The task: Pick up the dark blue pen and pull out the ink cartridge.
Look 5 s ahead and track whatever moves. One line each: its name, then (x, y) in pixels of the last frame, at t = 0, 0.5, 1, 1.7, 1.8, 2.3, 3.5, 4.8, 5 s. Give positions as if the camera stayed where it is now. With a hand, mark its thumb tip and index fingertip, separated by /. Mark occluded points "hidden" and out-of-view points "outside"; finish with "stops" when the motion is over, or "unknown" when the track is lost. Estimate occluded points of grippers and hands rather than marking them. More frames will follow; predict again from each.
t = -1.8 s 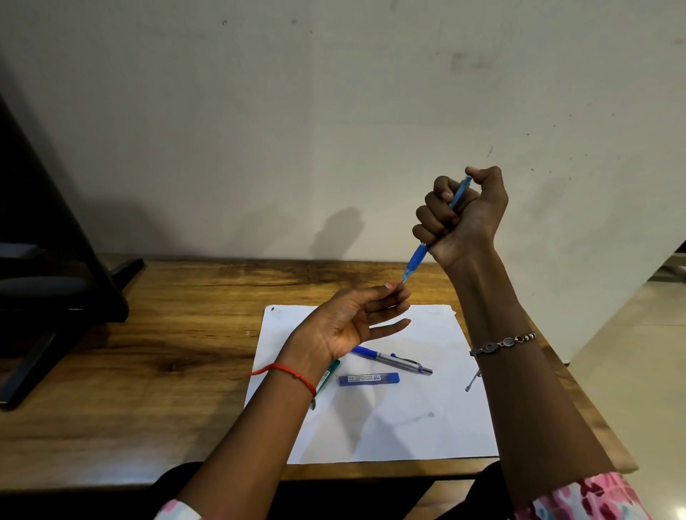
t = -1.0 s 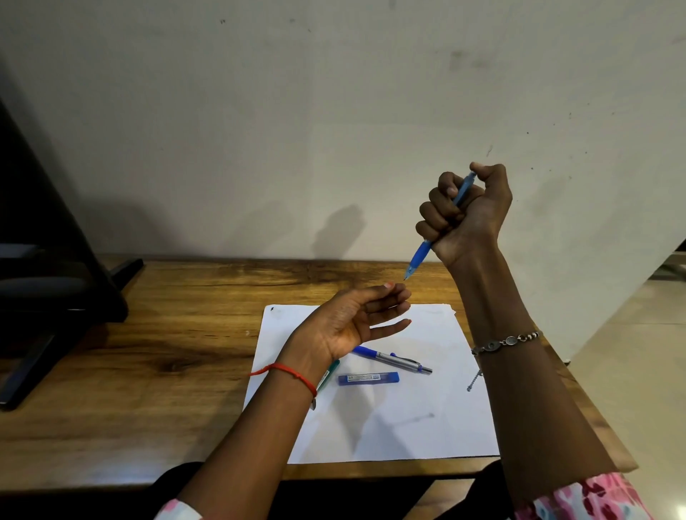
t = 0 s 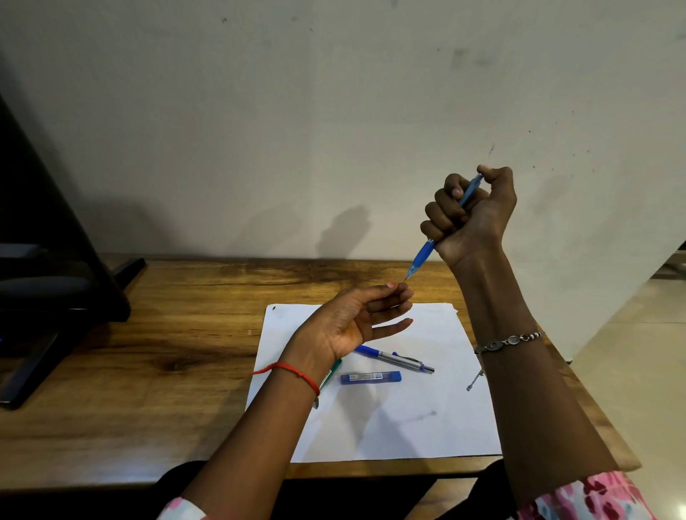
light blue mechanical pencil: (444, 226) (447, 227) (444, 231) (376, 266) (372, 277) (379, 318) stops
dark blue and silver pen: (389, 358) (389, 358) (389, 358) (389, 358) (389, 358) (389, 358) (379, 344) (380, 288) (375, 285)
silver pen cap: (429, 370) (429, 370) (429, 370) (429, 370) (429, 370) (429, 370) (427, 351) (419, 248) (436, 242)
left hand: (398, 287)/(411, 291) (398, 288)/(410, 290) (388, 276)/(409, 282) (321, 255)/(348, 265) (320, 261)/(342, 269) (297, 275)/(303, 277) (381, 334)/(381, 330) (380, 290)/(383, 283) (374, 288)/(379, 280)
right hand: (475, 171)/(462, 200) (480, 175)/(464, 201) (483, 181)/(457, 206) (413, 268)/(400, 272) (406, 283)/(397, 283) (406, 320)/(403, 311) (400, 283)/(404, 290) (426, 231)/(415, 246) (443, 228)/(433, 239)

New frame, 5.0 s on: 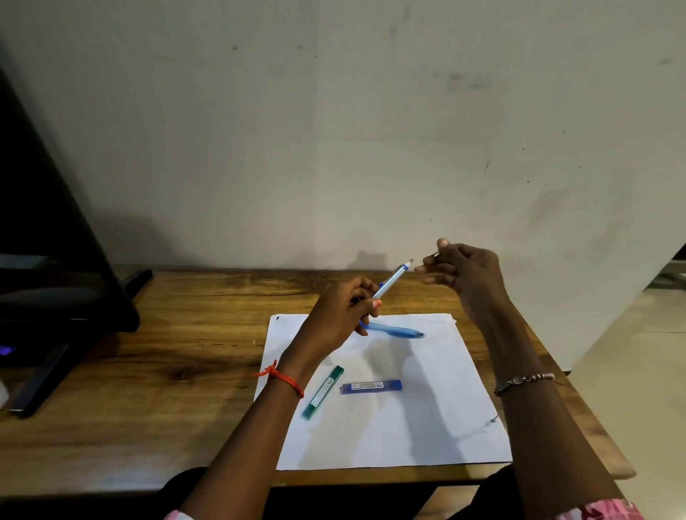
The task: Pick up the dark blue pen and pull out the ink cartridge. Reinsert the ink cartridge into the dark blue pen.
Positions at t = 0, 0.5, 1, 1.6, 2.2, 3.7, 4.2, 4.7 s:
dark blue and silver pen: (376, 297) (376, 301) (370, 304) (367, 310) (370, 319) (376, 357) stops
green lead case: (323, 392) (323, 392) (323, 392) (323, 392) (323, 392) (323, 394) (350, 345) (366, 322)
silver pen cap: (434, 255) hidden hidden hidden (421, 349) (424, 354) stops
small eraser plug: (412, 261) (412, 268) (412, 311) (412, 356) stops
green lead case cap: (339, 370) (339, 370) (339, 370) (339, 370) (339, 370) (339, 370) (361, 320) (380, 298)
left hand: (375, 299)/(380, 291) (376, 301)/(378, 295) (371, 305)/(373, 300) (370, 309)/(371, 303) (374, 319)/(375, 316) (343, 380)/(323, 368) (361, 328)/(353, 330) (375, 303)/(383, 307)
right hand: (441, 241)/(432, 252) (412, 265)/(405, 268) (434, 271)/(431, 280) (423, 350)/(414, 349) (428, 350)/(423, 344) (422, 337)/(422, 336) (379, 305)/(383, 316) (380, 292)/(378, 298)

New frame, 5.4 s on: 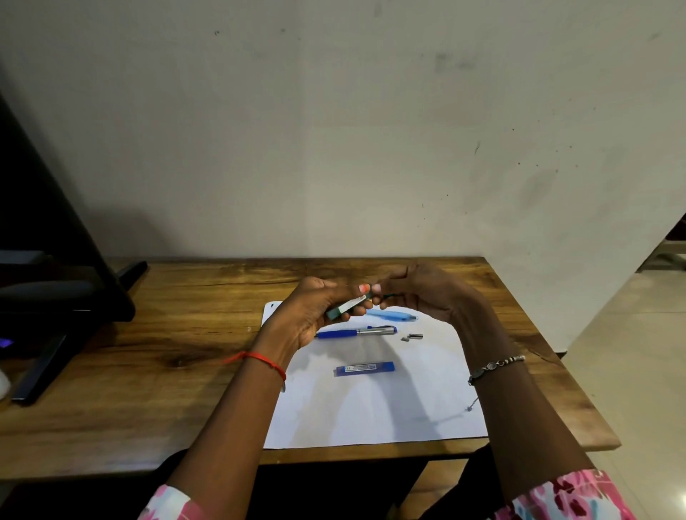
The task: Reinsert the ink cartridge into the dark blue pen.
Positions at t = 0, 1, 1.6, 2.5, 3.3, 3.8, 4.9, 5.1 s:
green lead case: (350, 305) (350, 310) (351, 323) (350, 324) (349, 326) (347, 325) (342, 321) (346, 305)
left hand: (366, 286)/(369, 297) (360, 306)/(363, 310) (360, 313)/(367, 320) (358, 314)/(363, 323) (360, 321)/(361, 324) (356, 317)/(365, 312) (352, 309)/(363, 303) (353, 295)/(364, 287)
right hand: (376, 291)/(369, 292) (377, 316)/(369, 316) (384, 308)/(372, 305) (376, 311)/(369, 314) (376, 320)/(370, 320) (379, 303)/(371, 298) (404, 268)/(398, 259) (408, 261)/(405, 250)

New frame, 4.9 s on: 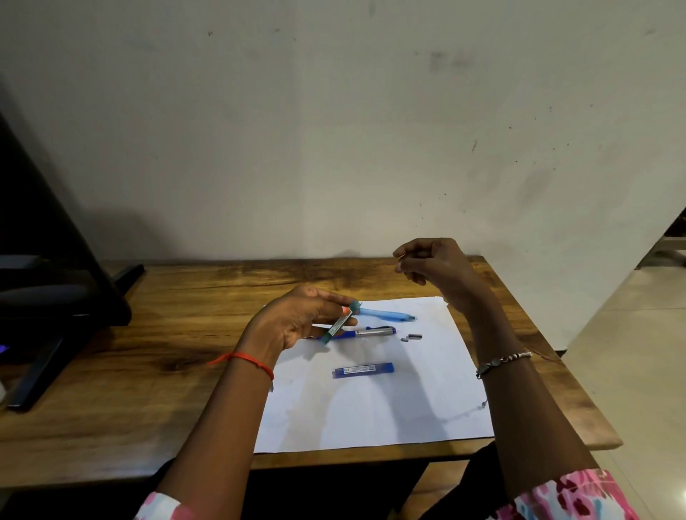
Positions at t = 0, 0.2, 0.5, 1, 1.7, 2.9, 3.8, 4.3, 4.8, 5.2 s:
green lead case: (340, 323) (343, 307) (350, 310) (345, 306) (356, 298) (340, 310) (312, 342) (313, 354) stops
thin pencil lead refill: hidden hidden hidden hidden hidden (372, 324) (372, 324) (372, 324) (381, 308) (389, 295)
green lead case cap: hidden hidden hidden (398, 250) (375, 260) (364, 291) (338, 334) (338, 353) stops
left hand: (349, 310)/(360, 304) (351, 296)/(362, 288) (357, 300)/(368, 292) (354, 294)/(362, 285) (357, 287)/(367, 276) (353, 300)/(360, 293) (329, 333)/(333, 326) (330, 344)/(330, 335) (331, 345)/(326, 335) (359, 326)/(351, 315)
right hand: (402, 269)/(396, 259) (406, 261)/(402, 250) (392, 272)/(387, 261) (404, 252)/(392, 243) (377, 263)/(373, 253) (369, 295)/(364, 286) (366, 310)/(363, 306) (359, 315)/(359, 310) (353, 319)/(355, 307) (378, 276)/(380, 283)

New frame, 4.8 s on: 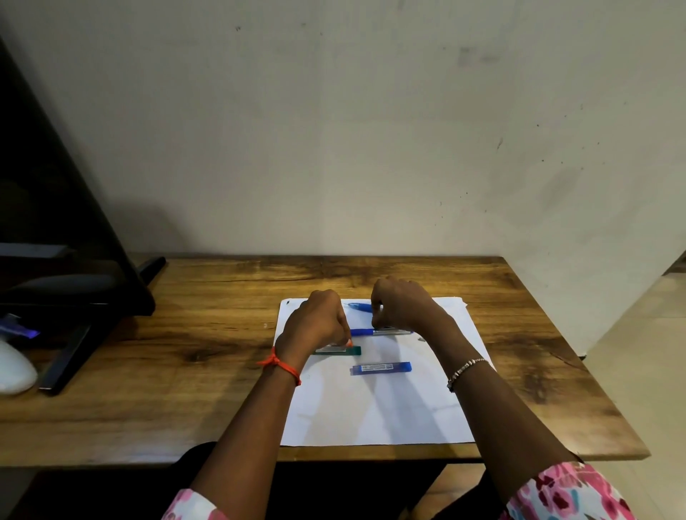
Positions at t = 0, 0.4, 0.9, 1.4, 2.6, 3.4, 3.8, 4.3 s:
dark blue and silver pen: (368, 332) (374, 330) (382, 291) (381, 280) (382, 281) stops
small eraser plug: (421, 339) (421, 339) (421, 339) (421, 339) (421, 339) (422, 339) (417, 303) (408, 239)
thin pencil lead refill: (401, 307) (409, 294) (414, 260) (419, 216) (403, 236) hidden hidden hidden
left hand: (348, 341)/(344, 331) (377, 324)/(369, 313) (380, 295)/(377, 291) (382, 286)/(381, 277) (385, 286)/(383, 279) stops
right hand: (370, 316)/(372, 305) (398, 274)/(399, 281) (440, 225)/(438, 215) (440, 203)/(445, 186) (403, 232)/(399, 222) (421, 339)/(421, 326) (408, 275)/(403, 274) (412, 243)/(407, 227)

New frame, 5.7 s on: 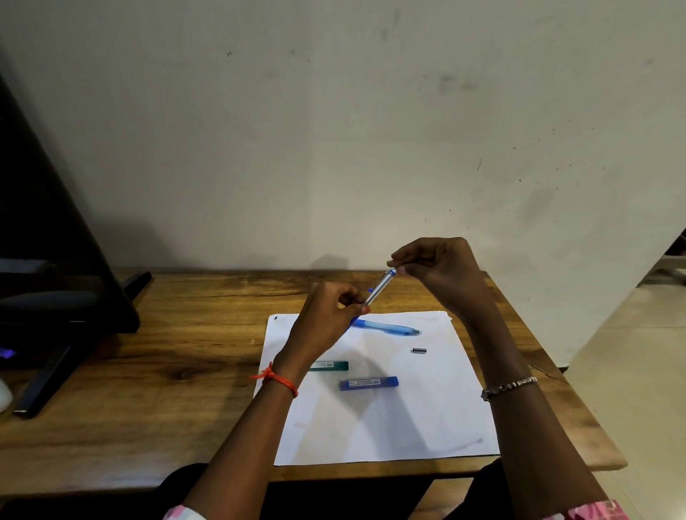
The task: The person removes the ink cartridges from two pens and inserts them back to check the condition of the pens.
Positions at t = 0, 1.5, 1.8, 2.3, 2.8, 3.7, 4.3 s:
dark blue and silver pen: (367, 303) (369, 296) (370, 298) (370, 299) (375, 300) (442, 232) (448, 238)
silver pen cap: (419, 351) (412, 244) (407, 245) (402, 249) (394, 255) (478, 179) (485, 188)
small eraser plug: (398, 265) (394, 250) (397, 253) (397, 255) hidden hidden hidden
left hand: (368, 305)/(365, 300) (370, 298)/(367, 292) (370, 301)/(367, 294) (373, 303)/(369, 295) (375, 300)/(373, 295) (390, 311)/(400, 314) (391, 306)/(407, 311)
right hand: (399, 269)/(392, 258) (418, 245)/(405, 237) (408, 248)/(411, 230) (402, 254)/(402, 240) (395, 256)/(391, 248) (478, 176)/(458, 226) (481, 185)/(463, 227)

